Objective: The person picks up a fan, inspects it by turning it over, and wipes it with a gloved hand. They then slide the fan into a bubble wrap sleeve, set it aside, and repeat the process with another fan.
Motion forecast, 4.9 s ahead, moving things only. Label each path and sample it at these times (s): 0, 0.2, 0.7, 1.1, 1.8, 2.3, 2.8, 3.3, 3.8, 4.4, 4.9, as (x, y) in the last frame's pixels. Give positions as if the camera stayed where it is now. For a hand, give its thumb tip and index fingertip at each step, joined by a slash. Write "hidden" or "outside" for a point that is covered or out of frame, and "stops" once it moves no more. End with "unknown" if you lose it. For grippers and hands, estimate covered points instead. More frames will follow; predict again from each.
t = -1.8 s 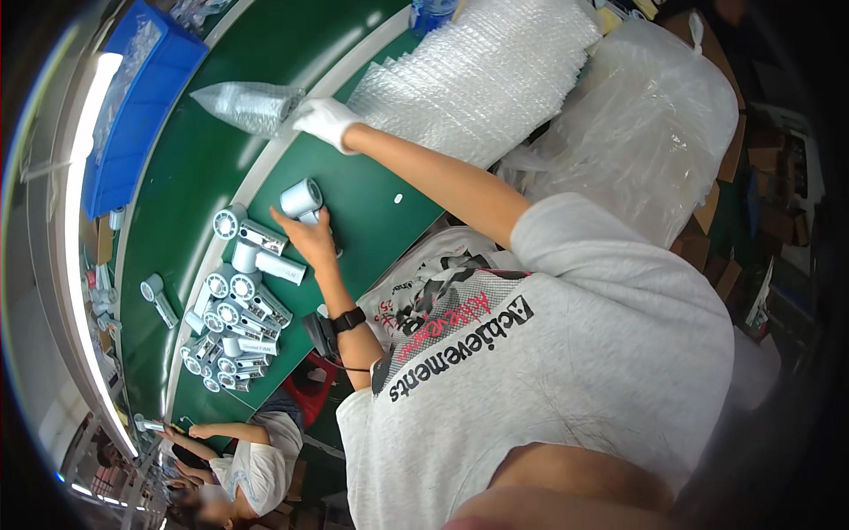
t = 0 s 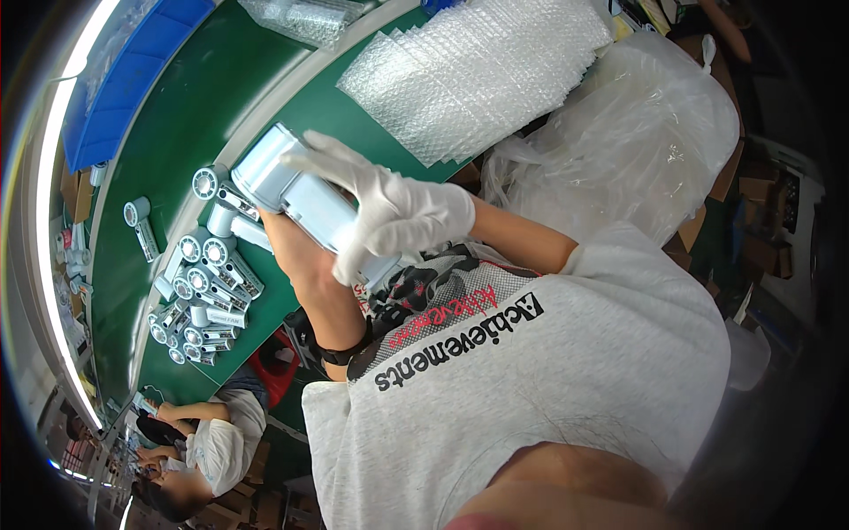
light blue handheld fan: (308, 199) (289, 182) (324, 170) (393, 97) (373, 151) (261, 100) (270, 5) stops
light blue handheld fan: (141, 225) (141, 225) (141, 225) (141, 225) (141, 225) (141, 225) (179, 158) (260, 156) (308, 171) (358, 161) (311, 233)
bubble wrap sleeve: hidden hidden hidden (348, 108) (304, 158) (234, 91) outside stops
left hand: (256, 188)/(290, 149) (233, 185)/(255, 135) (333, 138)/(355, 112) (384, 163)/(381, 162) (334, 155)/(332, 154) (284, 144)/(282, 142) (185, 161)/(158, 166) (266, 196)/(287, 147) (337, 194)/(311, 149) (389, 197)/(289, 158) (246, 264)/(271, 192)
right hand: (362, 247)/(319, 238) (346, 243)/(312, 180) (350, 206)/(317, 198) (406, 124)/(374, 125) (381, 179)/(376, 148) (281, 108)/(267, 93) (342, 101)/(336, 107) (279, 152)/(263, 94) (273, 151)/(257, 136) (297, 180)/(274, 142) (325, 262)/(264, 182)

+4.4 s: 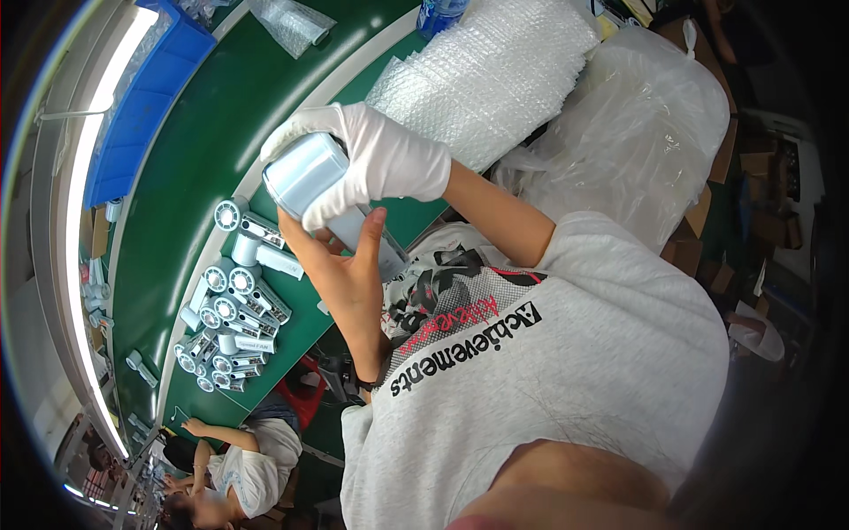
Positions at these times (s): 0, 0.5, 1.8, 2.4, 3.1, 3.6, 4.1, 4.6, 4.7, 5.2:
light blue handheld fan: (332, 199) (314, 251) (433, 202) (476, 102) (387, 158) (341, 149) (256, 59) (282, 38) stops
light blue handheld fan: (245, 221) (245, 221) (245, 221) (245, 221) (245, 221) (245, 221) (245, 221) (283, 193) (302, 203) (344, 193)
bubble wrap sleeve: hidden hidden hidden (352, 118) (307, 163) (291, 140) (243, 54) (276, 36) stops
left hand: (384, 214)/(295, 187) (265, 282)/(282, 217) (296, 162)/(341, 113) (381, 178)/(373, 164) (338, 177)/(334, 182) (334, 173)/(332, 172) (282, 208)/(261, 222) (328, 216)/(302, 226) (345, 224)/(318, 231) (366, 199)/(320, 189)
right hand: (302, 207)/(280, 176) (330, 274)/(274, 211) (373, 221)/(357, 216) (405, 132)/(378, 139) (399, 190)/(381, 170) (368, 180)/(366, 171) (278, 104)/(277, 90) (267, 193)/(255, 169) (295, 212)/(274, 189) (326, 199)/(318, 170)

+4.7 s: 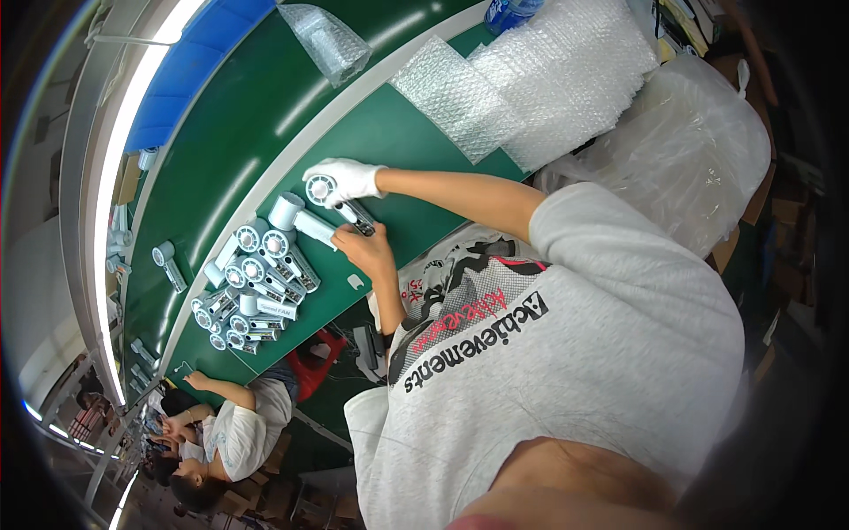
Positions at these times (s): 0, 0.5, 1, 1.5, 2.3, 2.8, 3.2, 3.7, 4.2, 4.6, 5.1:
light blue handheld fan: (337, 200) (382, 203) (387, 204) (406, 228) (399, 175) (470, 155) (475, 158) (420, 131) (358, 51) (375, 55) (375, 55)
light blue handheld fan: (168, 264) (168, 264) (168, 264) (168, 264) (168, 264) (168, 264) (168, 264) (168, 264) (168, 264) (218, 184) (379, 228)
bubble wrap sleeve: (456, 99) (456, 99) (456, 99) (456, 99) (456, 99) (433, 116) (390, 129) (370, 98) (346, 38) (370, 44) (370, 44)
left hand: (371, 222)/(344, 225) (396, 204)/(353, 187) (410, 187)/(334, 185) (317, 195)/(360, 160) (322, 151)/(366, 116) (438, 156)/(432, 145) (432, 143)/(424, 143) (405, 150)/(403, 143) (276, 134)/(251, 121) (231, 182)/(221, 182) (386, 203)/(356, 180)
right hand: (326, 204)/(308, 177) (361, 200)/(356, 170) (354, 184)/(341, 151) (369, 205)/(338, 168) (405, 229)/(383, 206) (447, 148)/(417, 145) (476, 180)/(466, 163) (427, 155)/(422, 149) (360, 64)/(356, 64) (434, 182)/(427, 171) (331, 187)/(312, 166)

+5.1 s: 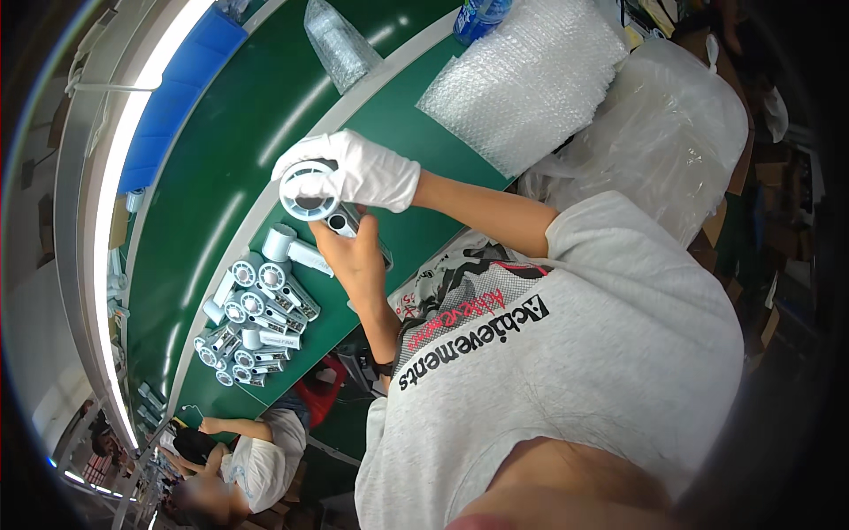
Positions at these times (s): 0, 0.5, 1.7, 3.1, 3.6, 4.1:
light blue handheld fan: (328, 208) (327, 168) (298, 220) (414, 96) (374, 166) (341, 130)
bubble wrap sleeve: hidden hidden hidden (357, 124) (320, 212) (324, 132)
left hand: (364, 213)/(331, 194) (389, 190)/(329, 172) (274, 215)/(305, 174) (393, 161)/(387, 156) (342, 183)/(347, 186) (348, 188)/(342, 189)
right hand: (298, 194)/(280, 178) (330, 170)/(303, 143) (374, 253)/(354, 253) (428, 103)/(387, 110) (385, 197)/(379, 173) (352, 137)/(343, 141)

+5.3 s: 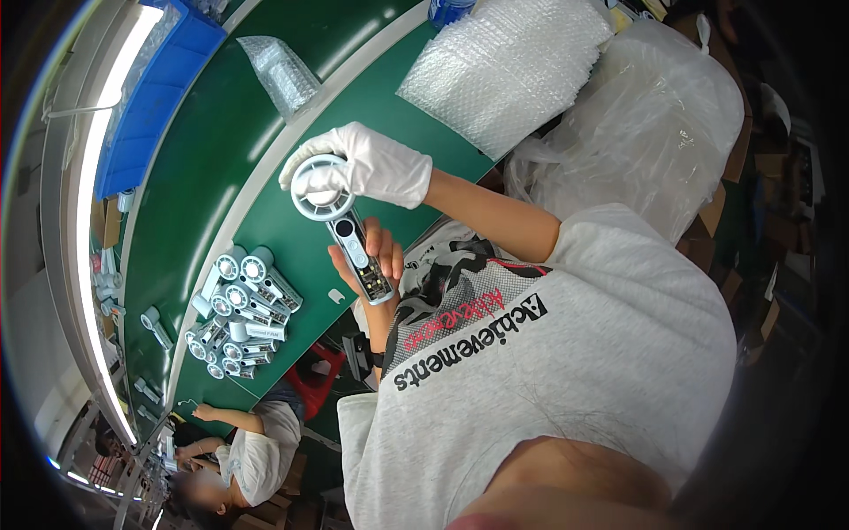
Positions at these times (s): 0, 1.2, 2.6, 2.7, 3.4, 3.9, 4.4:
light blue handheld fan: (341, 223) (352, 218) (311, 223) (309, 223) (314, 232) (324, 235) (350, 238)
blue plastic drink bottle: (450, 12) (450, 12) (450, 12) (450, 12) outside (430, 13) (433, 13)
left hand: (317, 249)/(354, 218) (380, 220)/(319, 194) (261, 207)/(305, 164) (260, 206)/(304, 163) (264, 214)/(310, 167) (280, 217)/(331, 167) (302, 227)/(349, 171)
right hand: (304, 190)/(290, 185) (312, 170)/(300, 156) outside outside outside outside (358, 250)/(283, 170)

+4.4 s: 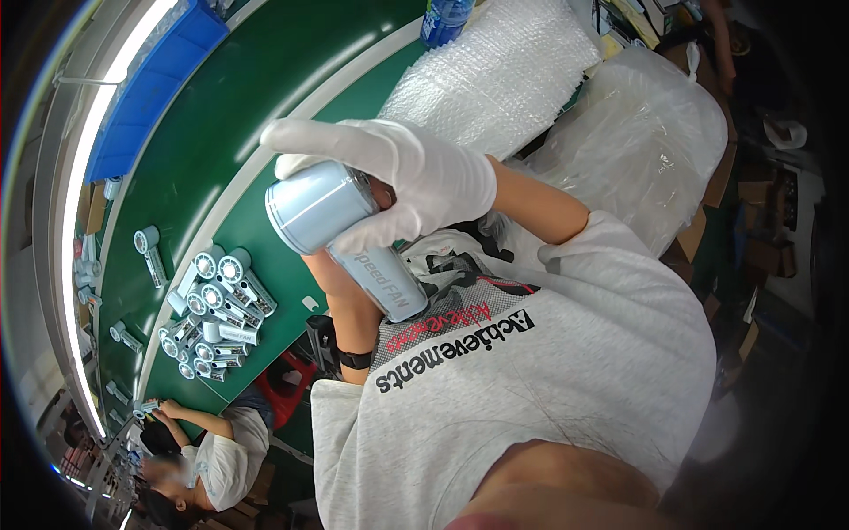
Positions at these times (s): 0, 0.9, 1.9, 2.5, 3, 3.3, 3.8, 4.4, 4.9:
light blue handheld fan: (345, 236) (318, 215) (475, 130) (388, 167) (343, 112) (309, 87) (322, 51) outside outside
light blue handheld fan: (150, 253) (150, 253) (150, 253) (150, 253) (150, 253) (150, 253) (150, 253) (192, 151) (311, 170)
bubble wrap sleeve: hidden hidden (349, 159) (316, 167) (298, 92) (272, 89) (317, 61) (278, 24) (278, 24)
left hand: (295, 222)/(347, 171) (246, 206)/(266, 160) (390, 171)/(386, 176) (357, 161)/(358, 161) (322, 151)/(323, 148) (312, 132)/(313, 125) (317, 141)/(320, 134) (204, 148)/(172, 145) (329, 173)/(290, 146)
right hand: (354, 248)/(286, 158) (358, 234)/(342, 182) (454, 138)/(424, 148) (392, 192)/(393, 170) (345, 134)/(340, 142) (330, 131)/(328, 126) (343, 91)/(332, 92) (316, 114)/(313, 111) (279, 156)/(275, 121)

